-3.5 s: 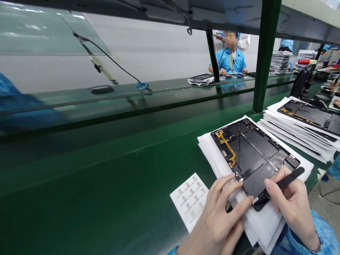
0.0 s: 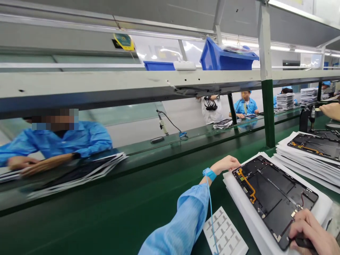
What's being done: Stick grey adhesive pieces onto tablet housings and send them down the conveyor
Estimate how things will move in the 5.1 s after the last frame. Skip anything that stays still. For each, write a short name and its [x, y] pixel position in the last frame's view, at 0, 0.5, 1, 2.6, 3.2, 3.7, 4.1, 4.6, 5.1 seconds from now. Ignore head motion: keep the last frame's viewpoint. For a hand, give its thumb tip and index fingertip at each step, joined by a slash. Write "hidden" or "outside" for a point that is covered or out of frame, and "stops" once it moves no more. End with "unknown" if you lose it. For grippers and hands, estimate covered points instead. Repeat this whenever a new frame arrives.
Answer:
black tweezers: hidden hidden hidden [227, 214] [232, 211] stops
black tablet housing on white paper: [272, 195] [278, 199] [274, 185] [156, 187] stops
small white sheet of adhesive pieces: [224, 235] [224, 235] [224, 235] [233, 244] [233, 242] [224, 242] [228, 245] stops
left hand: [242, 165]/[240, 167] [248, 161]/[246, 162] [245, 159]/[245, 163] outside/[236, 229] outside/[239, 211] unknown

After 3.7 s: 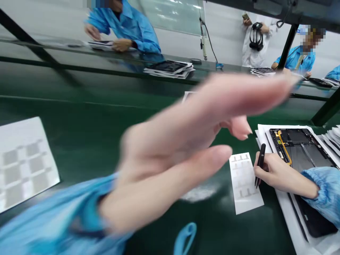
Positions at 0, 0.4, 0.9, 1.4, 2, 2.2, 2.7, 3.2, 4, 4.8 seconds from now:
black tweezers: [260, 165] [259, 165] [260, 164] [261, 165] [259, 166] [259, 165] [320, 166] outside outside outside
small white sheet of adhesive pieces: [245, 182] [245, 184] [245, 183] [246, 184] [245, 183] [245, 183] [246, 181] [248, 173] stops
grey adhesive piece: hidden hidden hidden hidden hidden hidden [295, 192] [311, 214] stops
right hand: [254, 168]/[258, 172] [253, 169]/[254, 177] [253, 168]/[254, 177] [254, 170]/[254, 177] [254, 169]/[253, 179] [251, 168]/[253, 178] [306, 167]/[310, 173] outside [339, 211]/[337, 233] outside/[337, 233]

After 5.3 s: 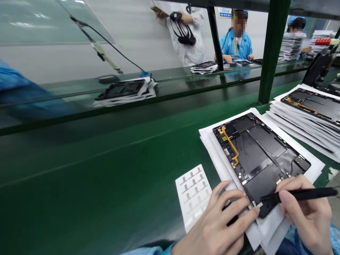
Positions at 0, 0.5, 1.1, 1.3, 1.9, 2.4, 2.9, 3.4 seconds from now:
black tweezers: [299, 196] [291, 196] [290, 192] [288, 192] [292, 201] [292, 199] [289, 191] [283, 187]
left hand: [245, 227]/[260, 216] [242, 224]/[260, 215] [233, 214]/[256, 205] [232, 217]/[257, 205] [238, 218]/[258, 208] [235, 217]/[257, 208] [228, 214]/[257, 213] [226, 214]/[257, 212]
right hand: [280, 191]/[279, 204] [271, 192]/[272, 206] [274, 187]/[278, 204] [272, 188]/[277, 204] [275, 197]/[276, 210] [275, 197]/[274, 209] [273, 199]/[272, 201] [267, 195]/[271, 202]

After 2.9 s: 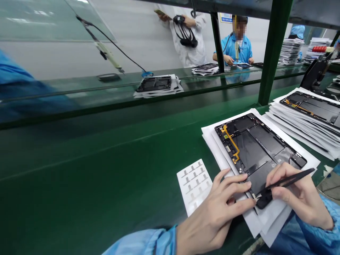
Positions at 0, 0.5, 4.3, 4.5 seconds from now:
black tweezers: [286, 181] [280, 178] hidden [243, 141]
small white sheet of adhesive pieces: [195, 186] [195, 186] [195, 186] [203, 197]
left hand: [229, 205]/[256, 204] [227, 205]/[256, 203] [173, 172]/[179, 159] [203, 203]/[207, 173]

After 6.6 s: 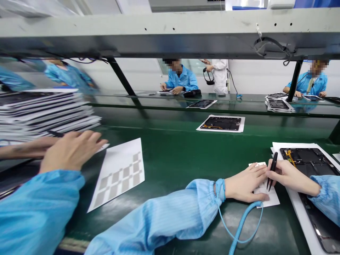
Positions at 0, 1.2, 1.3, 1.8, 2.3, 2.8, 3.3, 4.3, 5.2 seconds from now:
black tweezers: [272, 171] [271, 169] [271, 169] [270, 169] [270, 169] [270, 170] outside outside outside
small white sheet of adhesive pieces: [263, 185] [264, 184] [264, 184] [264, 184] [264, 184] [264, 185] [268, 182] [272, 177] [272, 177]
grey adhesive piece: hidden hidden hidden hidden hidden [266, 194] [315, 212] [318, 226] [320, 227]
left hand: [270, 202]/[274, 178] [270, 201]/[269, 184] [270, 201]/[269, 184] [270, 202]/[269, 182] [270, 203]/[267, 186] [269, 201]/[268, 184] [272, 188]/[284, 181] [305, 231]/[320, 239] [302, 231]/[322, 240]
right hand: [262, 173]/[267, 179] [264, 169]/[265, 175] [264, 170]/[267, 176] [265, 170]/[267, 177] [264, 172]/[262, 175] [260, 171]/[263, 173] [325, 196]/[334, 205] outside outside

